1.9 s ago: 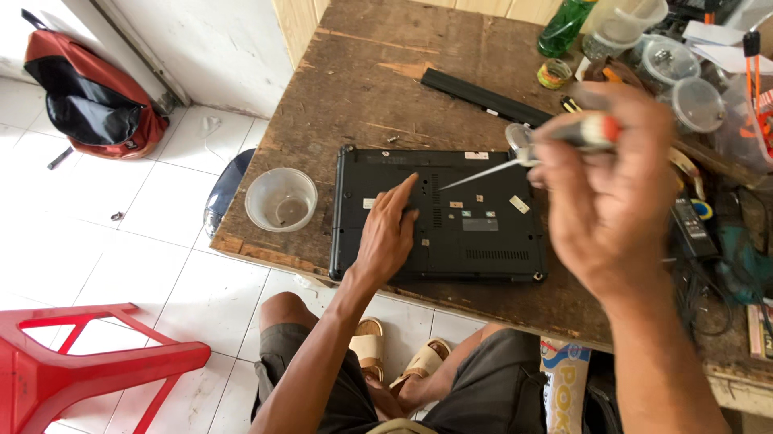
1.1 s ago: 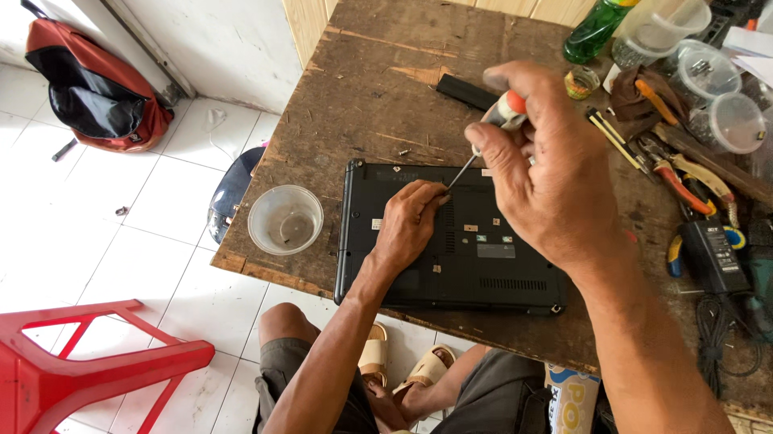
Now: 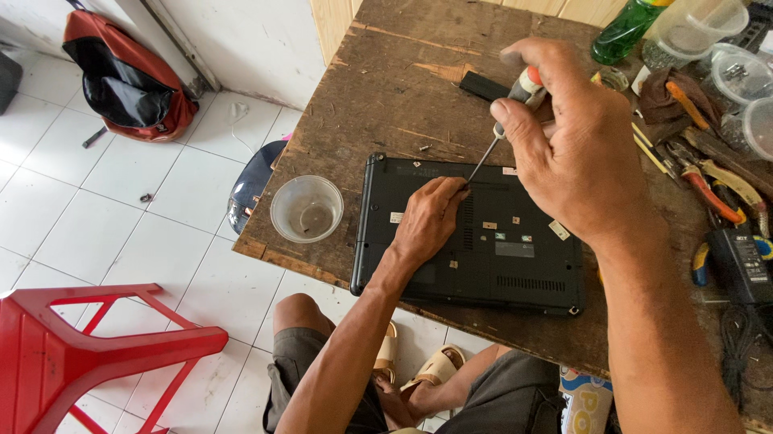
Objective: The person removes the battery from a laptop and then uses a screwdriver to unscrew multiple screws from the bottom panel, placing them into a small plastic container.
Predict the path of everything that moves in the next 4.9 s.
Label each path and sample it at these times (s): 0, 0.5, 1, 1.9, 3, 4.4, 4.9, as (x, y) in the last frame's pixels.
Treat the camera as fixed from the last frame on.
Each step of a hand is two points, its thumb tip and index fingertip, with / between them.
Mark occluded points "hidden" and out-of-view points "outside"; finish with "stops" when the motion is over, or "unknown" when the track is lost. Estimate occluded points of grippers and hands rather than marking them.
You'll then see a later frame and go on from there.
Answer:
large grey screwdriver with orange cap: (505, 122) (500, 126) (509, 126) (522, 123) (512, 110) (611, 112) (757, 237)
left hand: (465, 191)/(468, 187) (464, 193)/(467, 179) (463, 194)/(469, 177) (470, 188)/(468, 186) (464, 212)/(449, 161) (457, 200)/(453, 173) (293, 203)/(290, 181)
right hand: (504, 105)/(511, 63) (499, 111)/(506, 74) (509, 106)/(521, 70) (578, 90)/(523, 72) (464, 174)/(464, 157) (493, 167)/(495, 149) (615, 218)/(599, 228)

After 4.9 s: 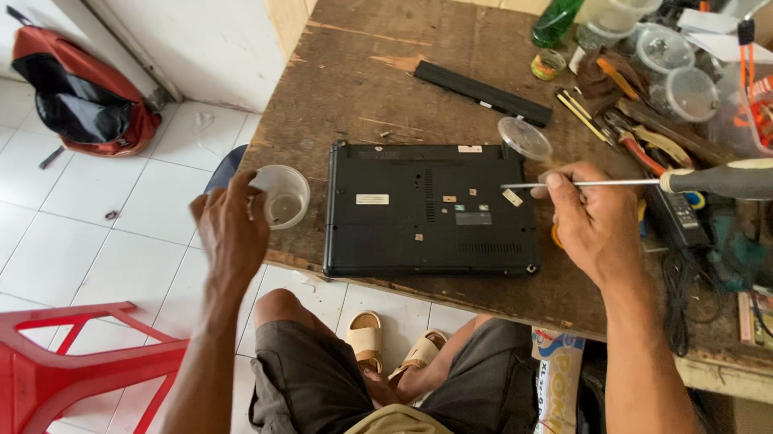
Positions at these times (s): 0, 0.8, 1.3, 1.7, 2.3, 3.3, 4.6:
large grey screwdriver with orange cap: (664, 181) (623, 194) (599, 187) (636, 196) (628, 189) (639, 201) (595, 195)
left hand: (264, 197)/(259, 175) (441, 228)/(451, 210) (494, 244)/(507, 219) (538, 233)/(533, 233) (538, 233)/(533, 230) (530, 234)/(532, 238) (538, 227)/(533, 227)
right hand: (553, 179)/(542, 191) (554, 214)/(551, 224) (543, 217)/(539, 218) (597, 205)/(620, 181) (744, 157)/(660, 157) (713, 170)/(686, 174) (574, 231)/(634, 197)

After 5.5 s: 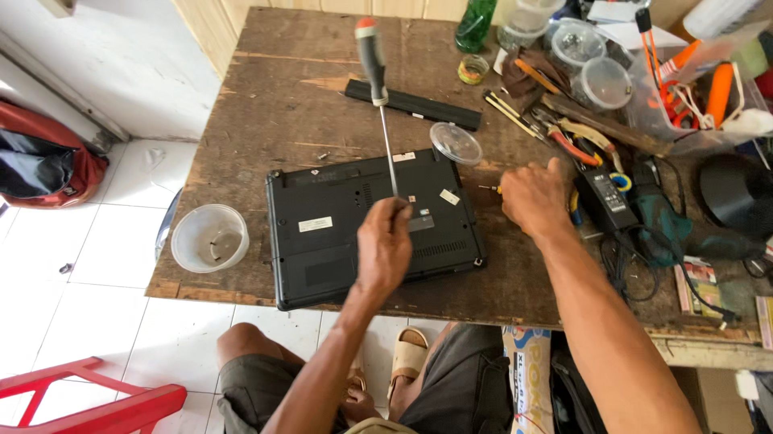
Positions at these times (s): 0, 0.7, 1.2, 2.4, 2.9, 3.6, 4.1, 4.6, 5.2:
large grey screwdriver with orange cap: (380, 102) (426, 123) (426, 128) (430, 132) (428, 134) (509, 183) (492, 224) (484, 234) (475, 246)
small red and yellow screwdriver: (505, 189) (487, 220) (477, 220) (479, 220) (495, 212) (490, 258) stops
left hand: (403, 210)/(408, 207) (373, 212)/(376, 213) (371, 210)/(375, 213) (374, 214)/(378, 217) (371, 214)/(377, 215) (418, 245)/(422, 244) (432, 269)/(441, 266) (426, 271)/(438, 259) (432, 272)/(430, 273)
right hand: (506, 199)/(515, 198) (478, 219)/(487, 216) (463, 218)/(475, 216) (477, 224)/(478, 206) (488, 215)/(490, 202) (515, 222)/(555, 173) (472, 223)/(503, 170) (467, 236)/(499, 177) (505, 248)/(506, 211)

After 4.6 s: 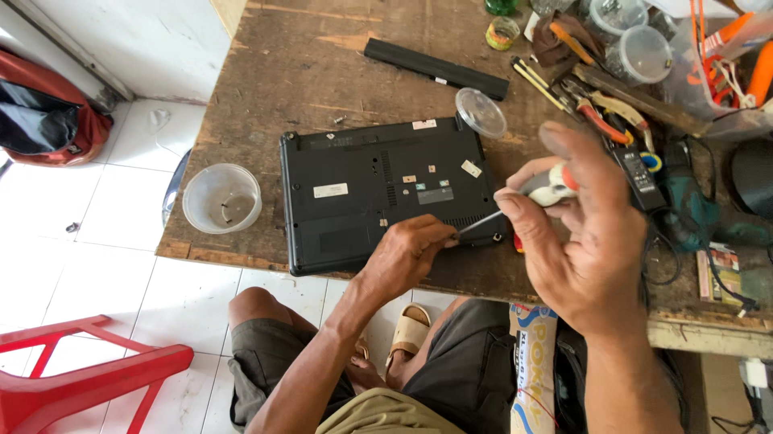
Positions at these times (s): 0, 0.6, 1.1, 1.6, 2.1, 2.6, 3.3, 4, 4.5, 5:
large grey screwdriver with orange cap: (517, 203) (506, 215) (509, 218) (426, 171) (412, 158) (391, 142) (398, 156) (406, 150) (419, 147) (420, 143)
left hand: (446, 241)/(459, 230) (453, 243)/(450, 244) (456, 240)/(438, 250) (392, 212)/(394, 204) (387, 209)/(390, 200) (386, 207)/(385, 204) (392, 201)/(379, 206) (384, 204)/(381, 206) (381, 228)/(367, 186) (382, 230)/(367, 186)
right hand: (506, 199)/(552, 134) (551, 212)/(557, 171) (569, 214)/(533, 185) (422, 168)/(451, 94) (390, 166)/(408, 111) (360, 133)/(380, 76) (395, 127)/(385, 85) (369, 177)/(371, 161) (371, 183)/(373, 186) (376, 185)/(371, 184)

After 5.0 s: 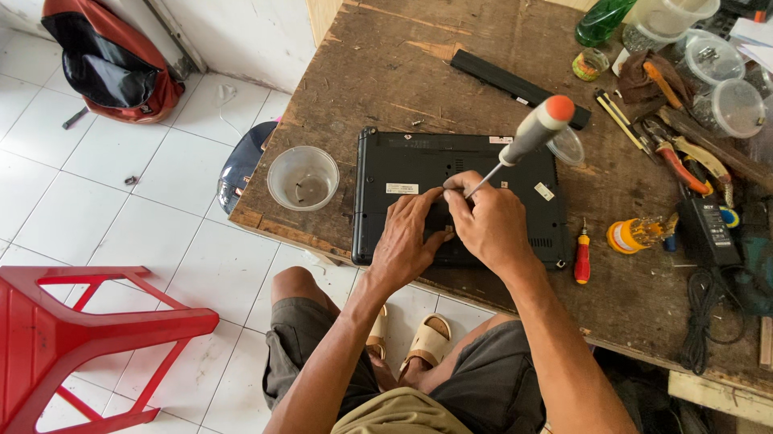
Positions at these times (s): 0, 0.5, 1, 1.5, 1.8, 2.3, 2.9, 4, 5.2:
large grey screwdriver with orange cap: (508, 157) (530, 161) (540, 165) (527, 165) (520, 172) (513, 164) (545, 168) (503, 165) (595, 218)
left hand: (447, 235)/(441, 190) (444, 231)/(440, 187) (442, 228)/(441, 185) (441, 230)/(443, 186) (443, 232)/(449, 192) (443, 232)/(442, 186) (444, 230)/(441, 184) (442, 235)/(440, 184) (434, 268)/(429, 221)
right hand: (455, 191)/(450, 189) (465, 196)/(462, 183) (465, 203)/(466, 185) (465, 206)/(459, 186) (460, 208)/(458, 191) (449, 201)/(453, 193) (465, 205)/(464, 184) (454, 203)/(450, 187) (498, 226)/(488, 226)

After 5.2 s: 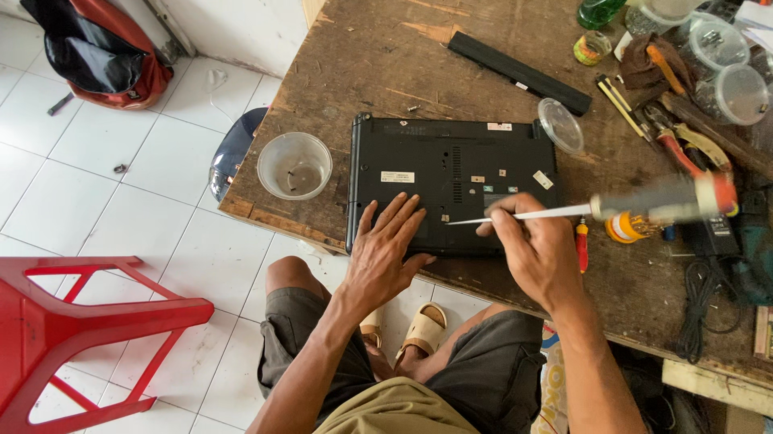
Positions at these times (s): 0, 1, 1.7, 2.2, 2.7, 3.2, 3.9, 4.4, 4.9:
large grey screwdriver with orange cap: (595, 209) (560, 235) (533, 217) (518, 216) (524, 212) (504, 207) (486, 184) (495, 176) (513, 189)
left hand: (431, 259)/(426, 212) (428, 255)/(425, 216) (392, 243)/(332, 196) (450, 238)/(464, 236) (449, 238)/(461, 225) (450, 231)/(456, 231) (428, 242)/(438, 220) (433, 241)/(441, 216) (436, 241)/(442, 215)
right hand: (496, 217)/(486, 217) (477, 239)/(473, 249) (464, 228)/(464, 236) (453, 227)/(455, 216) (586, 208)/(557, 179) (565, 179)/(508, 185) (451, 207)/(445, 197) (448, 216)/(444, 209) (455, 223)/(448, 211)

